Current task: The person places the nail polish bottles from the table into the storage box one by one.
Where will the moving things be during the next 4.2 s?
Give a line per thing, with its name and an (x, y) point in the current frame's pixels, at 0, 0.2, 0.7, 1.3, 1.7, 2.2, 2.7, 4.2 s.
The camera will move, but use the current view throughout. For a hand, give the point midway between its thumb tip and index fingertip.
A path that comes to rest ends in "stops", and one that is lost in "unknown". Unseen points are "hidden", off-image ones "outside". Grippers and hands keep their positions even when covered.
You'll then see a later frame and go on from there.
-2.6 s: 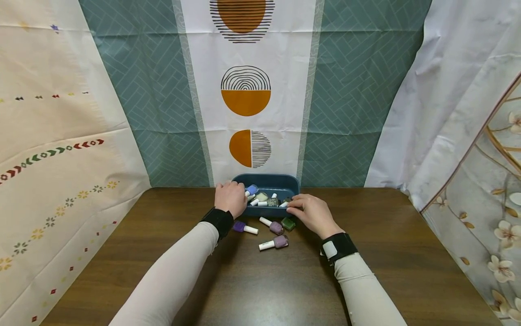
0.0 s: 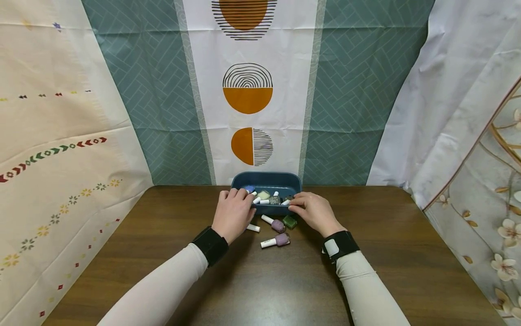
dark purple nail polish bottle: (251, 227) (251, 227) (251, 227) hidden hidden hidden hidden (251, 217)
left hand: (251, 205) (253, 210) (255, 220) (256, 226) (255, 228) (255, 231) (256, 229) (252, 204)

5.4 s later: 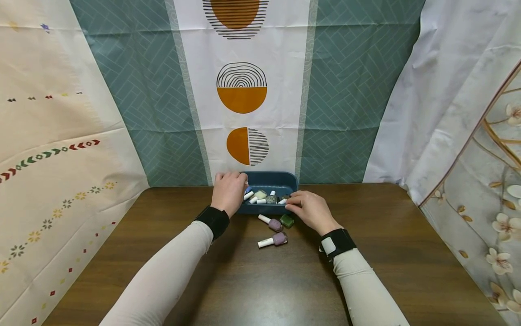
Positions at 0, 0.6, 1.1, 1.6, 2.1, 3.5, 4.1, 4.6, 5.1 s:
left hand: (245, 184) (247, 191) (248, 192) (245, 199) (240, 204) stops
right hand: (284, 206) (284, 206) (284, 206) (284, 206) (284, 206) (292, 219) (289, 221) (291, 224) (294, 226)

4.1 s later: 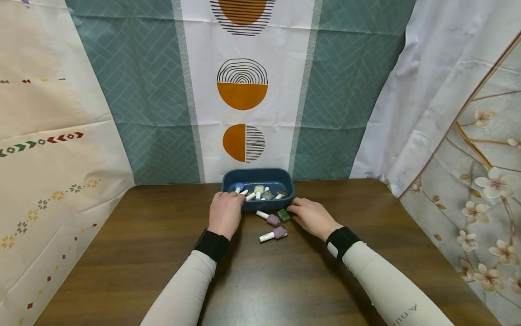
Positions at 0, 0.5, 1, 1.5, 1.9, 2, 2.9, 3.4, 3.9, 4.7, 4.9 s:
green nail polish bottle: (284, 216) (285, 217) (287, 216) (292, 217) (293, 214) (293, 212) (283, 189) (279, 188) (276, 190) (270, 184) (270, 184)
right hand: (288, 216) (290, 218) (292, 221) (298, 221) (299, 218) (299, 216) (288, 195) (283, 195) (281, 193) (281, 196) (282, 198)

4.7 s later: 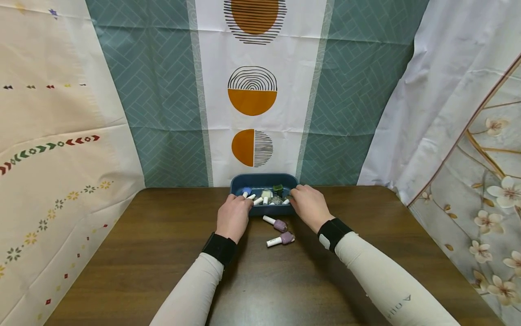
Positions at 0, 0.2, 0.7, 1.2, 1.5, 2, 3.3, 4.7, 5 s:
mauve nail polish bottle: (282, 239) (282, 239) (282, 239) (282, 239) (282, 239) (282, 239) (282, 239) (288, 195) (286, 191)
right hand: (288, 200) (290, 203) (291, 214) (283, 235) (282, 239) (283, 242) (286, 242) (290, 199) (288, 196)

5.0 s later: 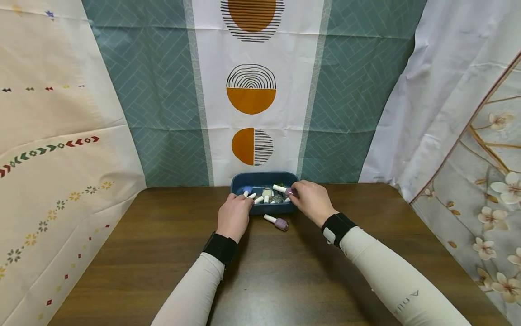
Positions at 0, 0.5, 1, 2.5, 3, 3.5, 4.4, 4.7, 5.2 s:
right hand: (288, 195) (288, 196) (285, 195) (285, 200) (279, 212) (276, 221) (276, 225) stops

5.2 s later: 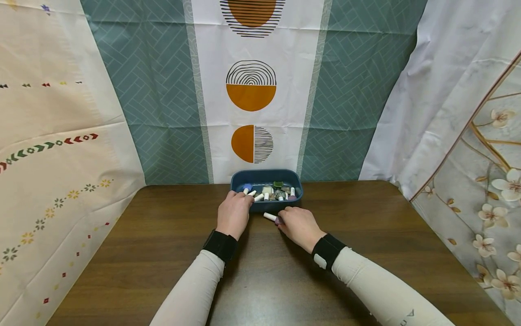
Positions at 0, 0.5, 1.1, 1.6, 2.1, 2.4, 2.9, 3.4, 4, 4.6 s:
mauve nail polish bottle: (277, 219) (278, 220) (281, 219) (282, 212) (283, 198) (284, 191) stops
right hand: (277, 223) (278, 224) (281, 223) (283, 217) (284, 203) (285, 197) stops

